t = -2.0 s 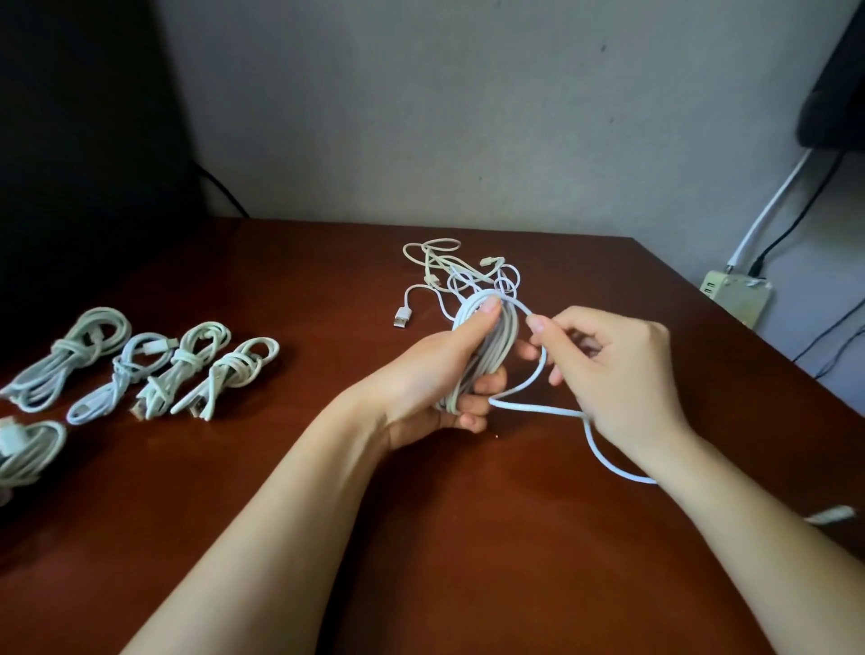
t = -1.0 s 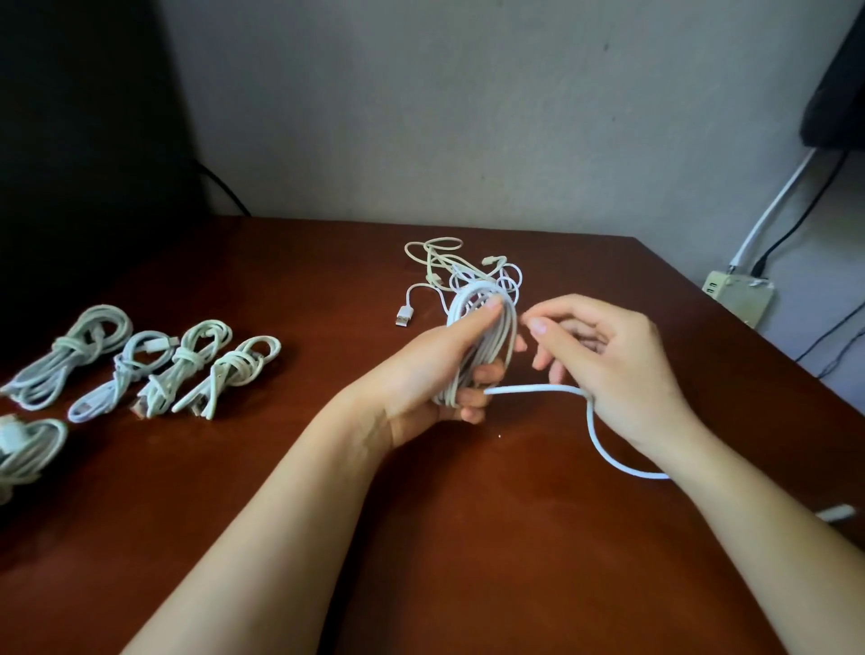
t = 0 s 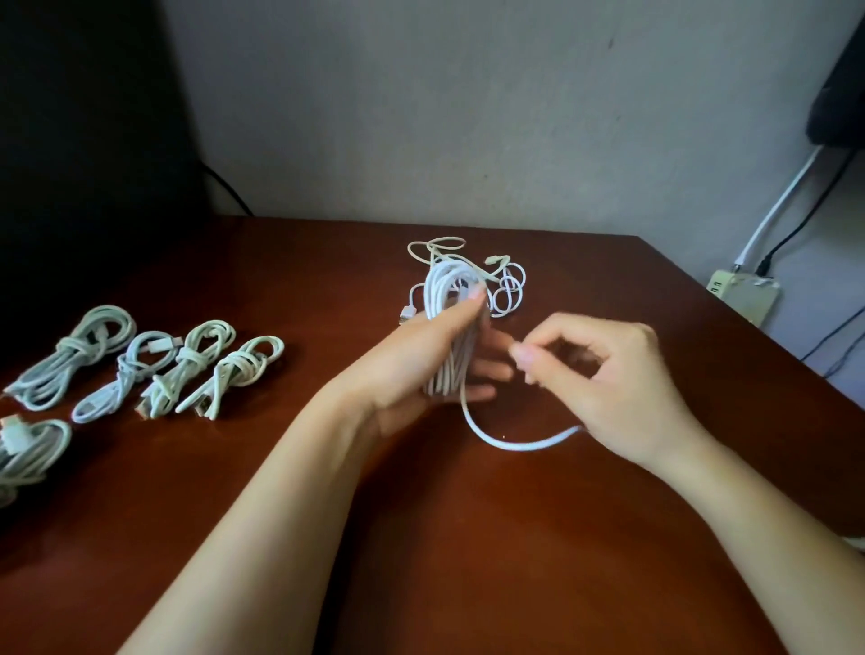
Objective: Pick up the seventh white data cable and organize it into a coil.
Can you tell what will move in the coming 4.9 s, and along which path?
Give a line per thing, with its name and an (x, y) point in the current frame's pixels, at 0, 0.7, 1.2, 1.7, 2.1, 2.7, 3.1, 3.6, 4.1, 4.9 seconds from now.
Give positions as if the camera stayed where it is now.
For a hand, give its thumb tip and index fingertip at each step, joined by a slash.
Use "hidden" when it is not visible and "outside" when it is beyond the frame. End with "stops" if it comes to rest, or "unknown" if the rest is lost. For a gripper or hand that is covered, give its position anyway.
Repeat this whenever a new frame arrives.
thick white data cable: (456, 324) (519, 411) (532, 388) (377, 304) (350, 292) (509, 345) (532, 384) (583, 314) (533, 398) (581, 315)
left hand: (493, 288)/(505, 330) (573, 440)/(548, 443) (581, 410)/(572, 435) (388, 276)/(409, 296) (360, 261)/(383, 276) (546, 360)/(548, 377) (559, 432)/(568, 430) (515, 322)/(507, 373) (490, 311)/(471, 342) (597, 371)/(608, 412)
right hand: (519, 344)/(520, 367) (512, 369)/(524, 384) (527, 330)/(525, 363) (657, 246)/(580, 285) (518, 352)/(505, 341) (604, 277)/(580, 284) (528, 342)/(536, 354) (653, 232)/(617, 279) (519, 338)/(527, 370) (610, 262)/(600, 287)

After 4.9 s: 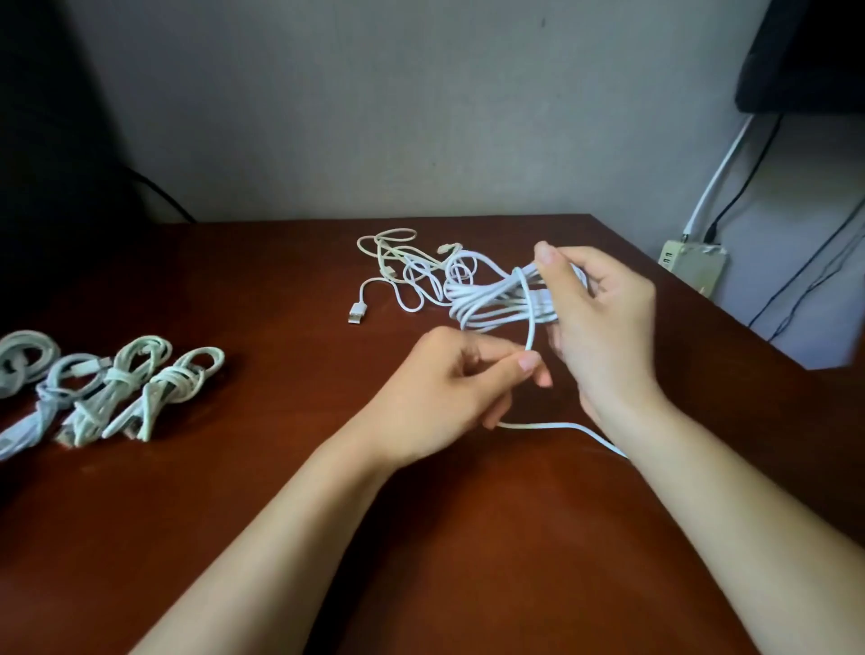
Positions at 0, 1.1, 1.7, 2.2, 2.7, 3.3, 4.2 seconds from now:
thick white data cable: (516, 297) (482, 364) (515, 302) (523, 268) (484, 340) (466, 370) (509, 291)
left hand: (534, 352)/(548, 391) (441, 287)/(420, 341) (494, 313)/(513, 353) (504, 348)/(492, 392) (445, 305)/(409, 351) (454, 291)/(454, 338) (510, 343)/(522, 361)
right hand: (541, 242)/(533, 268) (472, 316)/(478, 350) (528, 253)/(529, 284) (545, 235)/(527, 259) (492, 291)/(494, 330) (463, 326)/(471, 355) (531, 263)/(517, 284)

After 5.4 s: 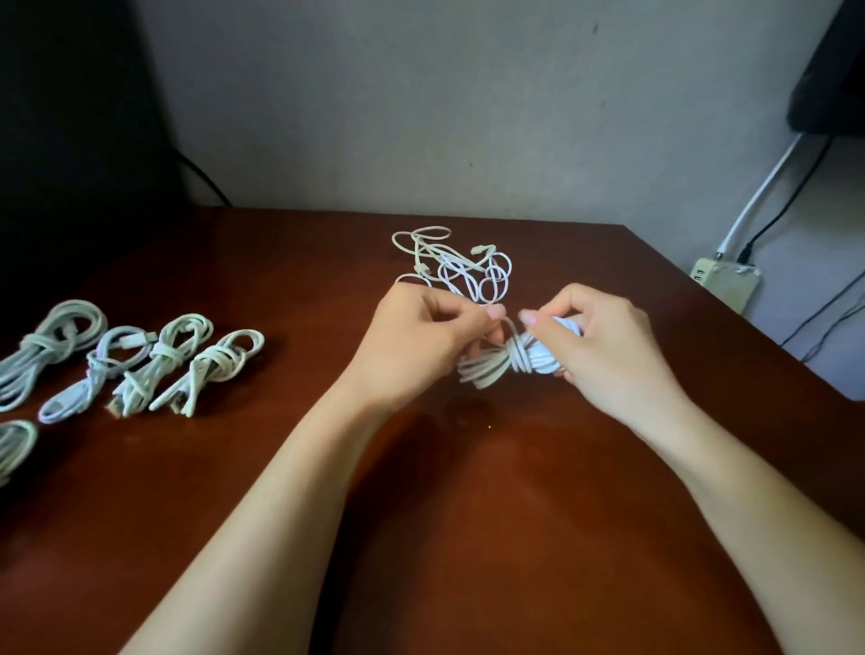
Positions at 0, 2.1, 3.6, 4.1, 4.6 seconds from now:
thick white data cable: (519, 354) (530, 283) (512, 371) (496, 363) (499, 356)
left hand: (500, 305)/(496, 348) (472, 273)/(453, 268) (496, 305)/(508, 267) unknown

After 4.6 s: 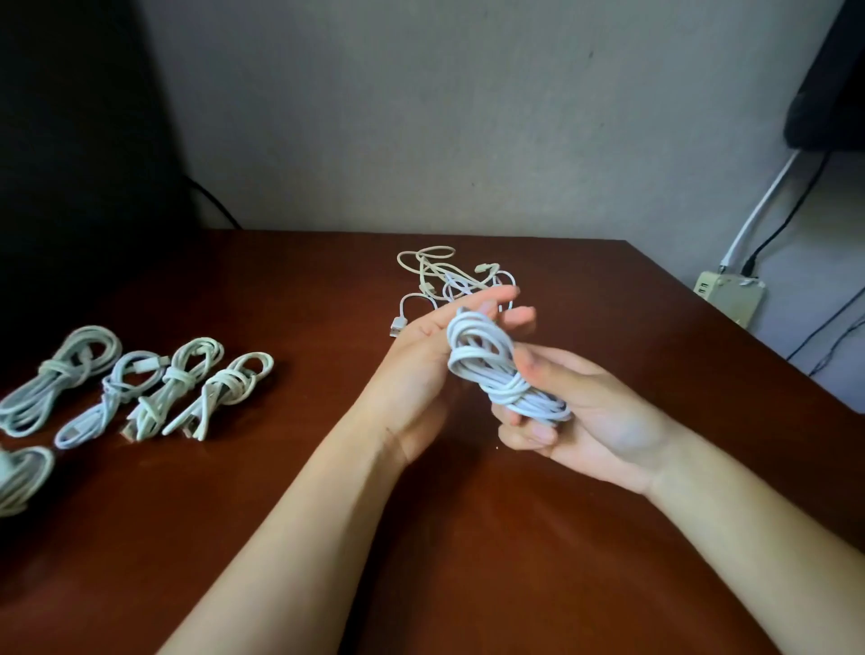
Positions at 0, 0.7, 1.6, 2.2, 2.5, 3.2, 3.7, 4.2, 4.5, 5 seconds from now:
thick white data cable: (504, 378) (511, 355) (509, 362) (486, 371) (487, 365) (499, 343) (518, 338) (524, 355) (516, 348) (523, 354)
left hand: (517, 316)/(528, 300) (496, 297)/(502, 317) (505, 289)/(493, 324) (505, 328)/(503, 318) (540, 333)/(517, 313) (527, 359)/(528, 314) (546, 349)/(559, 295) (559, 368)/(568, 312) (553, 357)/(558, 307) (567, 363)/(564, 306)
right hand: (516, 360)/(472, 369) (512, 326)/(489, 350) (483, 359)/(501, 371) (516, 322)/(516, 359) (535, 315)/(528, 336) (520, 337)/(537, 373) (531, 326)/(524, 361) (540, 356)/(543, 392) (529, 318)/(546, 342) (538, 314)/(536, 309)

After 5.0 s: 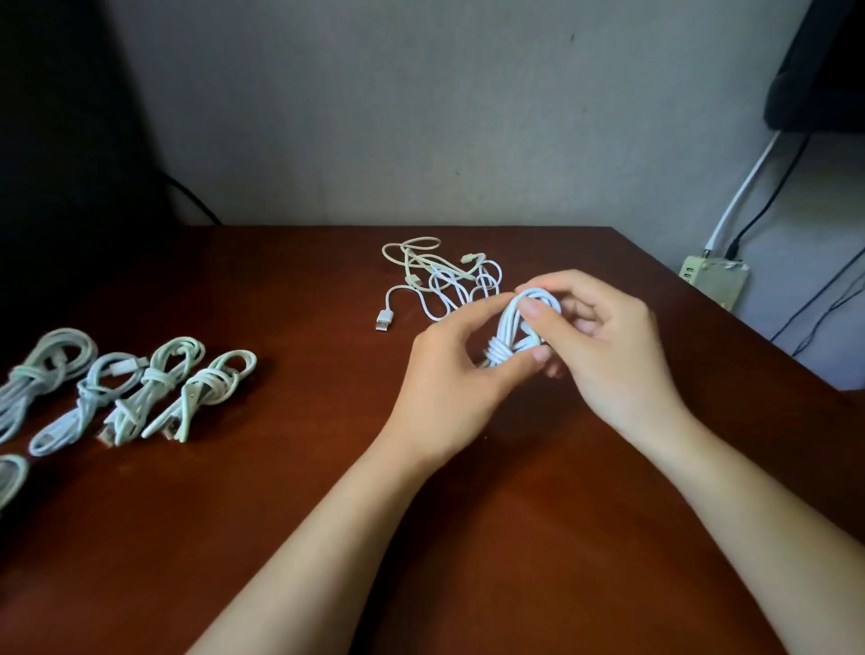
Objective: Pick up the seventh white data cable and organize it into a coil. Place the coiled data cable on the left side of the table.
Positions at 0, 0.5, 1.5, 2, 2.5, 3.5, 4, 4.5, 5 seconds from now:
thick white data cable: (508, 343) (503, 340) (521, 354) (502, 349) (515, 348) (289, 346) (50, 488) (52, 511) (59, 498)
left hand: (552, 350)/(547, 293) (531, 332)/(528, 279) (531, 359)/(539, 382) (519, 361)/(516, 377) (536, 375)/(519, 381) (291, 422)/(256, 334) outside (2, 633)/outside (34, 635)/(31, 459)
right hand: (523, 302)/(520, 297) (513, 326)/(521, 302) (529, 301)/(517, 300) (521, 303)/(502, 319) (513, 310)/(508, 330) (289, 324)/(282, 284) outside (18, 522)/outside (56, 509)/(18, 484)

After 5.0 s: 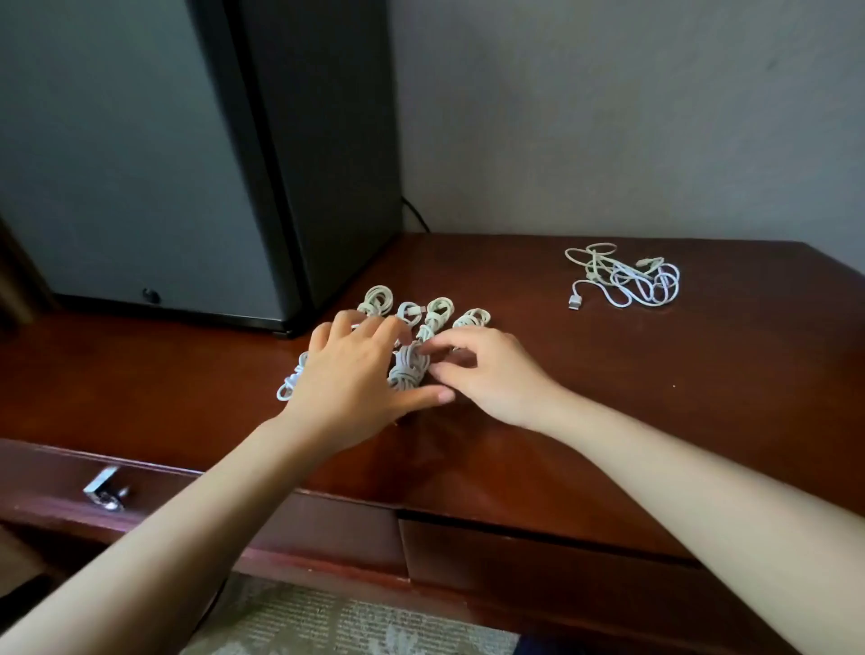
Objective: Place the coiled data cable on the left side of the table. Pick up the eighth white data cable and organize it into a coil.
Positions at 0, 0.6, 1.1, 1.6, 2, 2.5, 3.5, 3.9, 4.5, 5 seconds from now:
thick white data cable: (409, 367) (395, 383) stops
thin white USB cable: (632, 282) (632, 282) (632, 282) (675, 295) (684, 298) (636, 305) (621, 332) (616, 304) (617, 332) (636, 320)
left hand: (462, 396)/(412, 338) (618, 317)/(595, 292) (637, 316)/(599, 300) (607, 334)/(622, 324) (613, 357)/(639, 346) (560, 313)/(592, 307) (599, 292)/(616, 299) (546, 268)/(569, 266) (563, 276)/(566, 275) (652, 361)/(620, 338)
right hand: (430, 362)/(411, 348) (650, 310)/(636, 306) (674, 320)/(658, 320) (674, 327)/(658, 326) (675, 331)/(696, 282) (651, 341)/(653, 338) (637, 361)/(623, 332) (685, 320)/(674, 294) (713, 316)/(700, 293) (683, 305)/(682, 289)

